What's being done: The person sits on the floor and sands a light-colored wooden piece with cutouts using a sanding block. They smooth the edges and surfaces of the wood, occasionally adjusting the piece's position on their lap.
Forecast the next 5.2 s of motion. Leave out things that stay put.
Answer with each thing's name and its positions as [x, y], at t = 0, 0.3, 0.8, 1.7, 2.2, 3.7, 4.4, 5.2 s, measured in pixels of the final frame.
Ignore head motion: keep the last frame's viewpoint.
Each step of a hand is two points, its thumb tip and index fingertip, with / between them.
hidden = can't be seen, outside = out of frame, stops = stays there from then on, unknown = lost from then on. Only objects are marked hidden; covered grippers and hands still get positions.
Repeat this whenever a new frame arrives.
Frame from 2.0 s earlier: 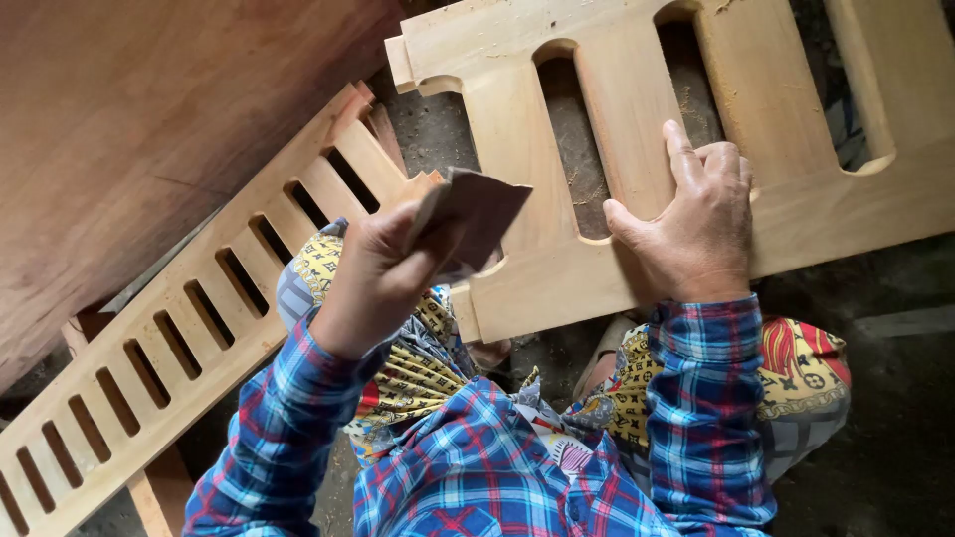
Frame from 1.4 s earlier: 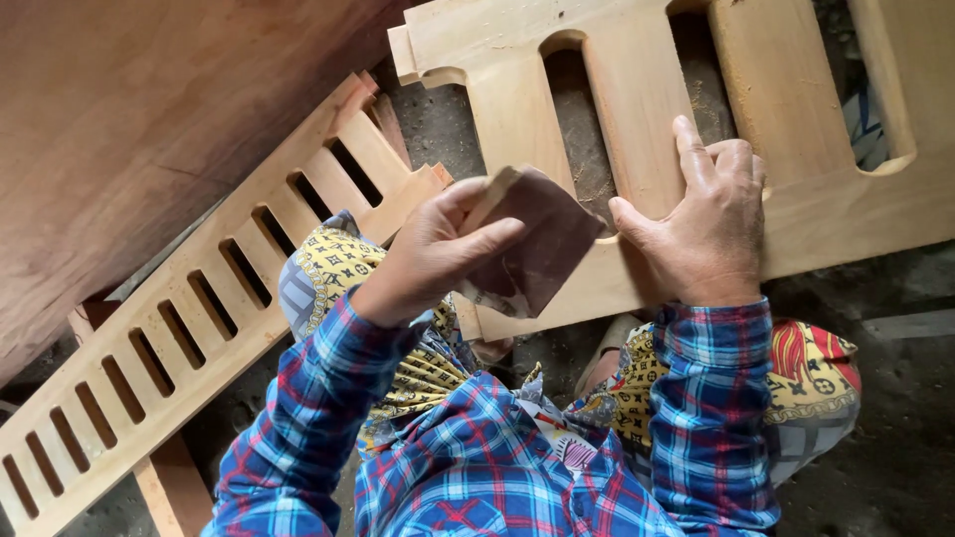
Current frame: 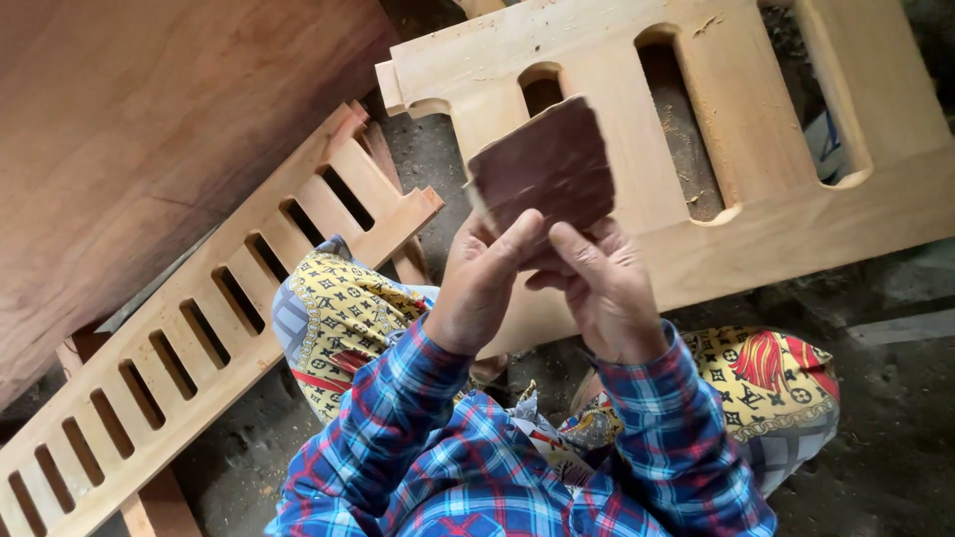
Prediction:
folded brown sandpaper: [543, 176] [492, 134] [537, 208] [510, 159] [477, 114] [503, 265] [497, 209] [546, 200]
left hand: [529, 224]/[532, 188] [488, 165]/[501, 107] [540, 231]/[573, 210] [523, 171]/[538, 172] [501, 151]/[513, 118] [519, 299]/[534, 258] [513, 244]/[521, 204] [545, 243]/[554, 228]
right hand: [557, 230]/[560, 227] [579, 222]/[576, 227] [605, 210]/[639, 165] [707, 193]/[746, 163] [644, 208]/[693, 163] [669, 200]/[707, 161] [676, 192]/[710, 160] [666, 197]/[699, 166]

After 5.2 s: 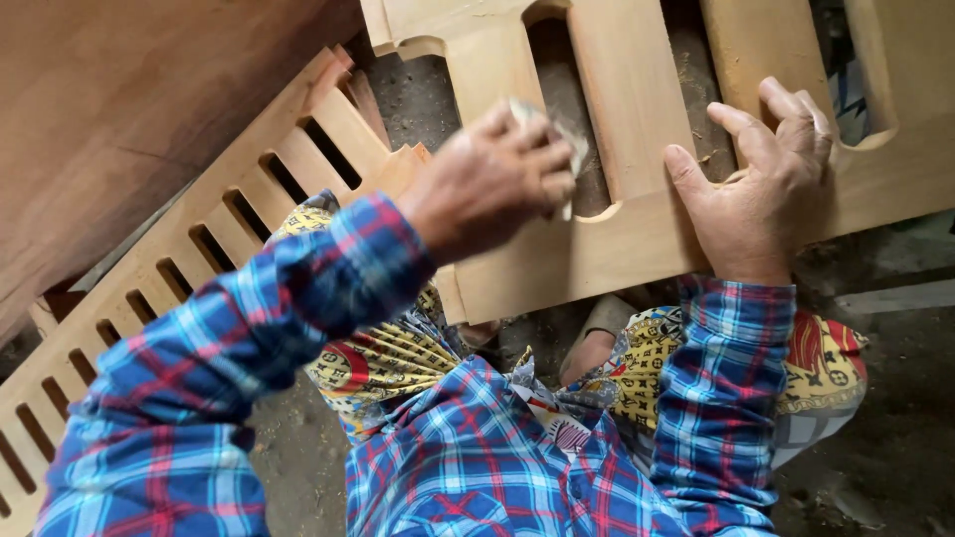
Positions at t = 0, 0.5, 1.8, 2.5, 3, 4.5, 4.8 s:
folded brown sandpaper: [549, 149] [561, 159] [633, 7] [664, 77] [674, 141] [625, 55] [652, 207]
short wooden panel with three slots: [701, 78] [703, 82] [716, 59] [709, 60] [711, 58] [698, 71] [688, 66]
left hand: [546, 196]/[556, 180] [564, 200]/[568, 198] [652, 51]/[659, 31] [690, 147]/[646, 168] [702, 213]/[682, 212] [647, 59]/[620, 47] [617, 235]/[670, 225]
right hand: [676, 149]/[715, 114] [679, 147]/[712, 112] [822, 123]/[843, 69] [806, 121]/[790, 96] [802, 120]/[828, 70] [793, 112]/[821, 73] [802, 112]/[818, 74]

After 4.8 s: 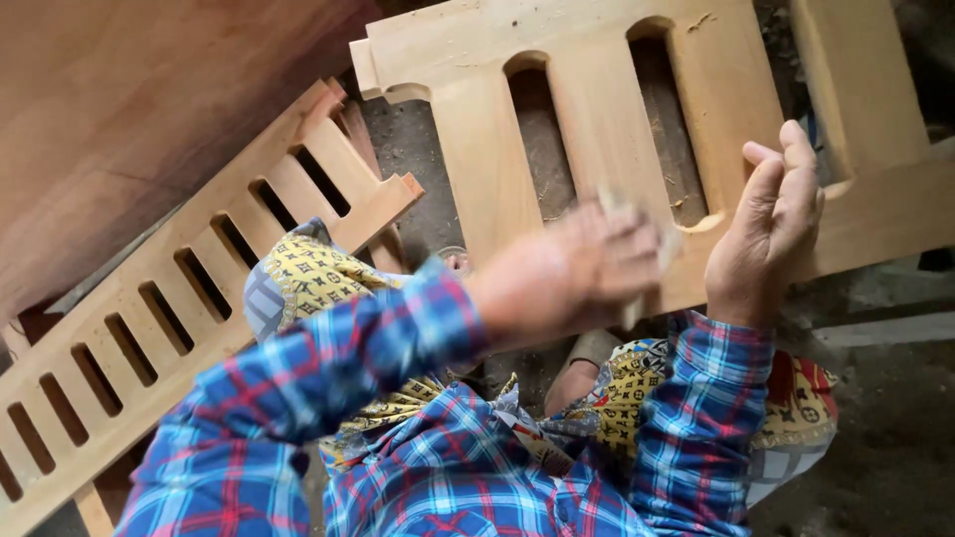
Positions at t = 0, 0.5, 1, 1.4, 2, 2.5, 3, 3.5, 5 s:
folded brown sandpaper: [639, 246] [534, 232] [497, 120] [499, 209] [487, 285] [765, 249] [724, 164] [691, 167] [710, 183]
short wooden panel with three slots: [670, 124] [668, 128] [659, 140] [649, 138] [548, 165] [605, 146] [622, 115] [594, 105] [571, 104]
left hand: [605, 272]/[655, 264] [508, 237]/[556, 211] [500, 164]/[531, 128] [488, 231]/[525, 218] [468, 315]/[476, 283] [495, 316]/[508, 257] [497, 330]/[468, 229] [422, 266]/[415, 185] [571, 273]/[534, 174]
right hand: [774, 167]/[789, 131] [775, 166]/[780, 133] [760, 171]/[758, 147] [716, 180]/[721, 161] [523, 280]/[518, 247] [790, 267]/[798, 279] [696, 205]/[711, 162] [662, 201]/[680, 165] [687, 216]/[694, 183]

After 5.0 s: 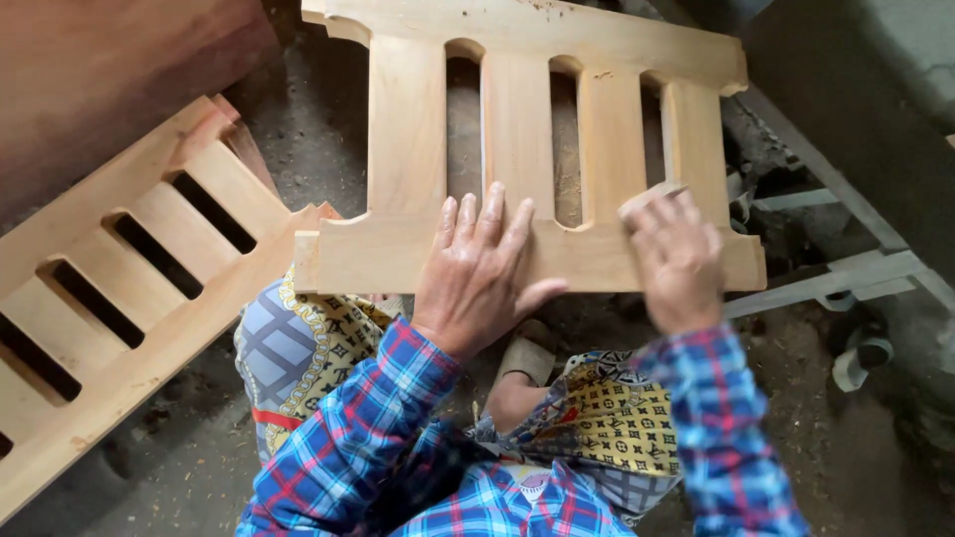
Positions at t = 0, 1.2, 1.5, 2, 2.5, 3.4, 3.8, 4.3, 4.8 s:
folded brown sandpaper: [654, 209] [718, 262] [750, 266] [549, 306] [686, 327] [570, 307] [568, 297] [457, 248] [611, 321]
short wooden panel with three slots: [567, 143] [566, 161] [581, 171] [578, 171] [579, 173] [577, 176] [596, 198] [572, 165] [567, 166]
left hand: [568, 293]/[529, 204] [600, 346]/[608, 282] [413, 222]/[368, 151] [474, 203]/[448, 145] [484, 211]/[456, 192] [484, 224]/[458, 214] [633, 385]/[634, 298] [503, 291]/[505, 249] [642, 371]/[659, 337]
right hand: [641, 236]/[637, 209] [711, 270]/[720, 242] [745, 274]/[754, 245] [516, 341]/[520, 309] [642, 335]/[655, 314] [538, 334]/[545, 305] [656, 362]/[651, 323] [673, 316]/[702, 285] [690, 317]/[705, 300]

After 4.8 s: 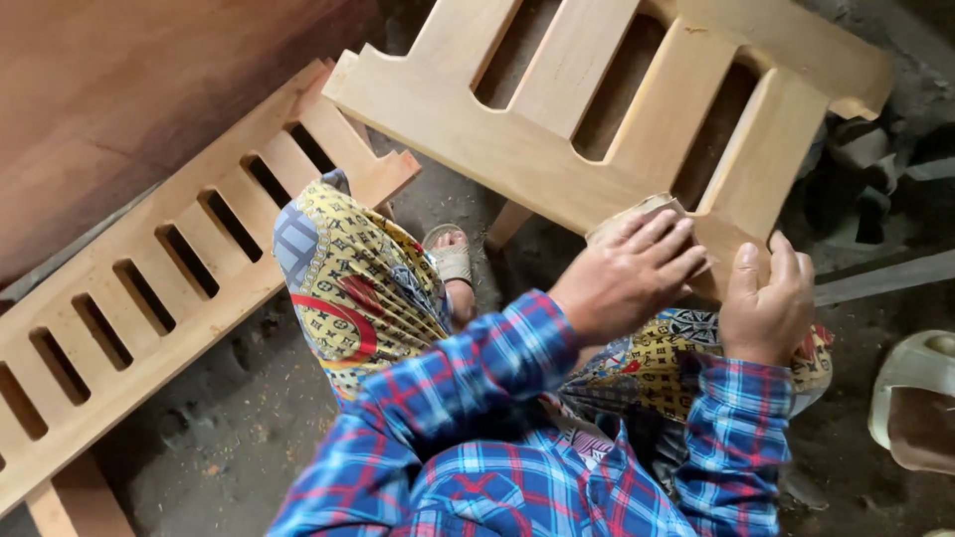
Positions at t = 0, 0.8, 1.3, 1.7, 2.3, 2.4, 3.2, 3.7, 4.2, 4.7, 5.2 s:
folded brown sandpaper: [645, 231] [548, 181] [590, 203] [392, 72] [669, 240] [564, 170] [678, 223] [620, 182] [414, 65] [584, 192] [558, 177]
short wooden panel with three slots: [621, 87] [619, 87] [630, 83] [615, 82] [599, 84] [594, 79] [592, 77] [600, 77] [627, 89] stops
left hand: [673, 283]/[696, 249] [571, 216]/[596, 193] [632, 230]/[640, 218] [443, 104]/[446, 71] [682, 297]/[709, 262] [568, 217]/[604, 191] [684, 273]/[715, 249] [643, 209]/[666, 200] [463, 96]/[462, 61] [593, 229]/[623, 201] [584, 192]/[593, 188]
right hand: [749, 247]/[773, 233] [756, 250]/[765, 237] [761, 245]/[770, 234] [745, 248]/[753, 243] [742, 239]/[743, 247] [740, 238]/[739, 247] [771, 241]/[751, 249] [768, 236]/[766, 238] [724, 238]/[732, 235] [715, 248]/[729, 239] [718, 253]/[733, 240]

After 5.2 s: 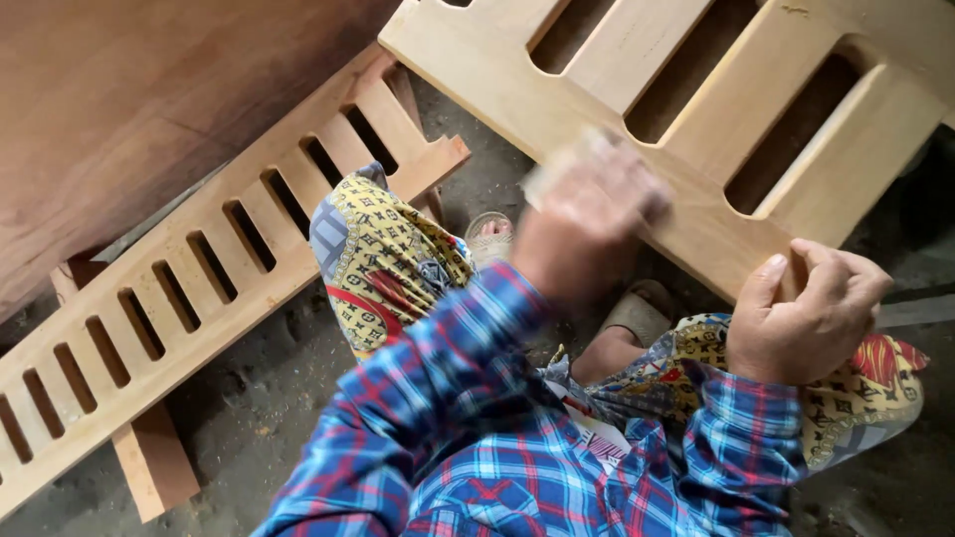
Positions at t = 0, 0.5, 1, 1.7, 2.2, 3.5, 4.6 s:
folded brown sandpaper: [594, 172] [433, 36] [535, 131] [527, 76] [670, 217] [509, 86] [612, 150]
left hand: [621, 190]/[633, 185] [479, 65]/[479, 28] [556, 162]/[589, 139] [557, 98]/[573, 75] [685, 268]/[715, 237] [555, 106]/[569, 108] [657, 184]/[665, 176]
right hand: [779, 262]/[798, 249] [784, 269]/[802, 253] [784, 262]/[802, 249] [810, 270]/[806, 248] [798, 267]/[803, 250] [805, 270]/[803, 248] [822, 276]/[807, 247]

